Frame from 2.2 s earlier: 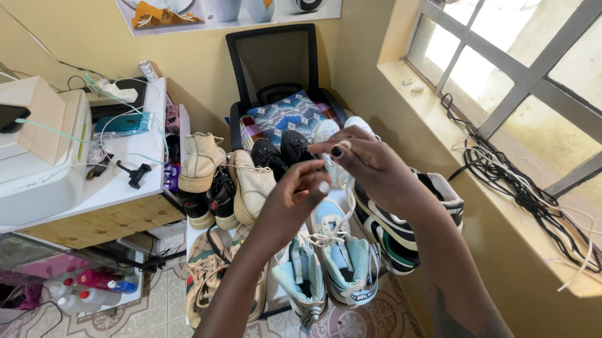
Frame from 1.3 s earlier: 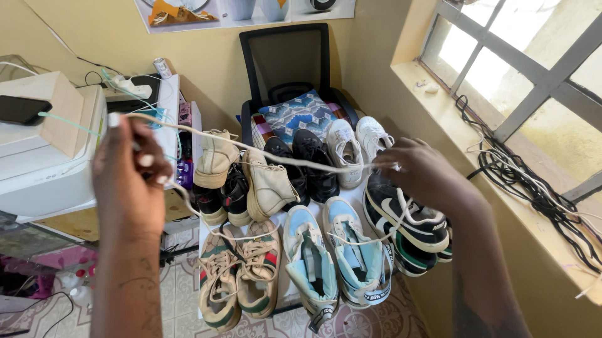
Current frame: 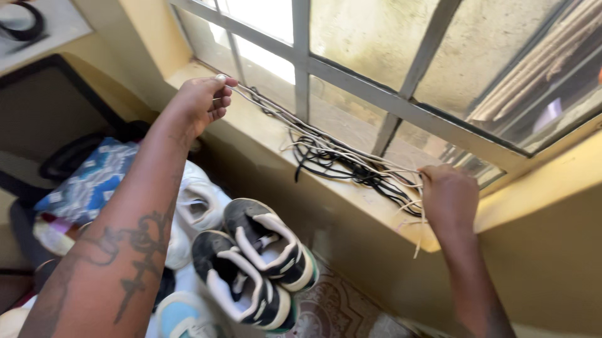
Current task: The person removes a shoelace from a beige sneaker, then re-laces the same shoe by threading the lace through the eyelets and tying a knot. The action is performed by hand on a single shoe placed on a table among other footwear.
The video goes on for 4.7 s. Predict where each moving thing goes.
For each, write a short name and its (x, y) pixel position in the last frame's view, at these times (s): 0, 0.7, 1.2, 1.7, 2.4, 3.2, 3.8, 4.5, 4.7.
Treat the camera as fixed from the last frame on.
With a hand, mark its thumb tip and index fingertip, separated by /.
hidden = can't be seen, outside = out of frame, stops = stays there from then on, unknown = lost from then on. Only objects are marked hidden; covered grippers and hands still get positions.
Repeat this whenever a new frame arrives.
white shoelace: (320, 136) (304, 152) (310, 150) (310, 150) hidden hidden hidden hidden hidden
beige shoelace: (269, 259) (269, 259) (269, 259) (269, 259) (273, 240) (270, 249) (251, 257) stops
beige sneaker with green heel and yellow tag: (301, 296) (301, 296) (301, 296) (301, 296) (301, 296) (301, 296) (301, 296) (173, 297) (170, 298)
left hand: (221, 78)/(232, 84) (249, 124)/(247, 119) (267, 147)/(269, 142) (273, 171)/(278, 152) (252, 253)/(253, 238) (230, 235)/(222, 222) (220, 250)/(219, 246) (239, 274)/(233, 277) (236, 274)/(229, 280)
right hand: (422, 174)/(422, 169) (350, 196)/(355, 179) (319, 202)/(326, 179) (300, 232)/(296, 197) (286, 267)/(276, 250) (289, 231)/(291, 226) (266, 260)/(264, 248) (271, 272)/(275, 261) (278, 265)/(282, 260)

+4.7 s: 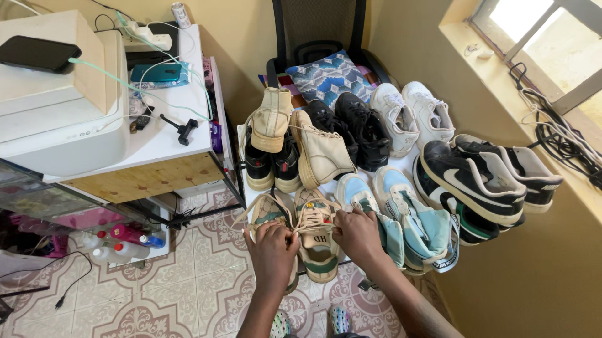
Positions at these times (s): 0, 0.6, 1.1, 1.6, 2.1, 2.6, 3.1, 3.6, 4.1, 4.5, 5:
beige shoelace: (312, 220) (306, 219) (316, 223) (308, 224) (302, 227) (309, 224) (317, 222) (321, 219) (331, 207) (322, 218) (329, 214)
beige sneaker with green heel and yellow tag: (317, 238) (318, 239) (321, 241) (319, 245) (318, 241) (318, 242) (321, 240) (324, 241) (330, 243) stops
left hand: (298, 236)/(290, 241) (301, 238)/(297, 237) (301, 238)/(297, 238) (301, 239)/(297, 237) (303, 241)/(298, 238) (303, 242)/(298, 239) (303, 239)/(297, 237) (306, 239)/(299, 237) (323, 228)/(325, 226) (306, 234)/(302, 231) (319, 225)/(321, 224)
right hand: (338, 233)/(343, 228) (313, 241)/(314, 232) (333, 233)/(336, 227) (329, 225)/(324, 220) (318, 235)/(314, 222) (325, 225)/(322, 224) (329, 212)/(344, 203) (341, 231)/(345, 227) (341, 228)/(342, 232) (342, 228)/(346, 231) (338, 231)/(343, 232)

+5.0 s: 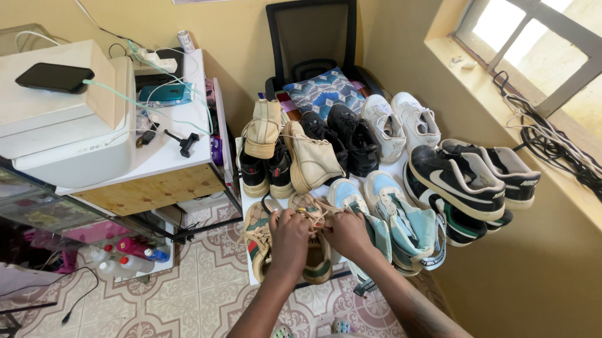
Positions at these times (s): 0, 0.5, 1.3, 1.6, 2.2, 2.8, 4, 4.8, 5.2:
beige shoelace: (314, 215) (314, 213) (302, 209) (296, 232) (302, 234) (300, 229) (299, 228) (301, 226) (308, 229)
left hand: (306, 227)/(309, 226) (302, 226)/(299, 210) (263, 183)/(260, 181) (294, 214)/(280, 193) (298, 248)/(295, 230) (295, 236)/(293, 238) (295, 238)/(294, 238) stops
right hand: (326, 231)/(331, 232) (326, 232)/(330, 232) (327, 231)/(332, 234) (317, 234)/(310, 227) (314, 233)/(315, 230) (304, 254)/(306, 242) (311, 230)/(311, 225) (314, 240)/(319, 231) (333, 258)/(337, 251)

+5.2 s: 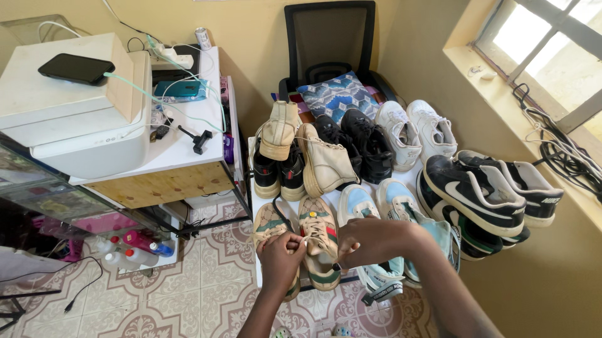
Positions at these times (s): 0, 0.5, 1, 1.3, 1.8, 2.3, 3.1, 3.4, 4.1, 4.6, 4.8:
beige shoelace: (317, 233) (308, 241) (312, 236) (308, 240) (316, 238) (314, 238) (315, 238) (311, 244) (311, 242) (312, 239) (310, 237)
right hand: (343, 264)/(346, 256) (312, 248)/(317, 245) (328, 278)/(300, 279) (320, 233)/(323, 228) (323, 232)/(324, 235) (321, 226)/(314, 224) (315, 226)/(317, 221) (308, 236)/(307, 236) (317, 233)/(316, 234) (317, 223)/(307, 217) (319, 224)/(310, 225)

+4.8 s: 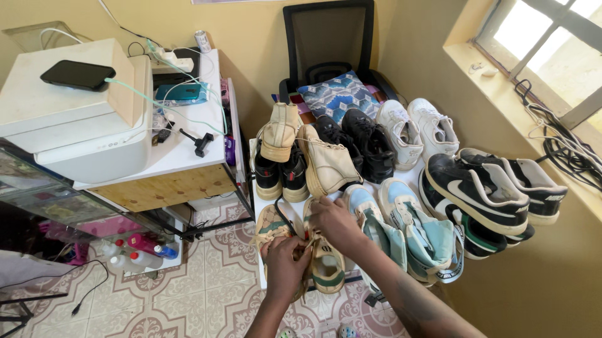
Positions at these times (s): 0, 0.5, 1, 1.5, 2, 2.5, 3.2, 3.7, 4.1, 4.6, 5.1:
beige shoelace: (314, 238) (325, 219) (315, 238) (313, 237) (318, 237) (319, 233) (319, 229) (319, 226) (317, 228) (318, 218) (320, 212)
right hand: (323, 225)/(313, 225) (362, 168)/(356, 161) (323, 221)/(317, 221) (321, 232)/(321, 220) (330, 237)/(335, 238) (327, 233)/(330, 229) (327, 224)/(335, 225) (321, 204)/(322, 207) (330, 226)/(330, 226) (333, 228)/(340, 232) (316, 174)/(311, 178)

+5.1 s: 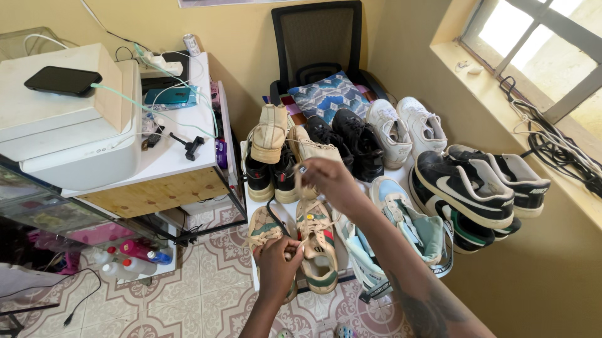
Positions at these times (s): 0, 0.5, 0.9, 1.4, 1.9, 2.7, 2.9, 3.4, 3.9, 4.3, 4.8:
beige shoelace: (312, 214) (298, 244) (299, 244) (305, 244) (315, 242) (312, 247) (310, 242) (306, 243) (319, 224) (307, 235) (329, 219)
right hand: (307, 177)/(302, 180) (304, 229)/(299, 220) (307, 224)/(306, 220) (313, 235)/(311, 230) (317, 223)/(318, 214) (314, 236)/(305, 232) (319, 221)/(314, 221) (313, 232)/(305, 231) (361, 193)/(353, 185) (317, 226)/(311, 226) (373, 173)/(376, 159)

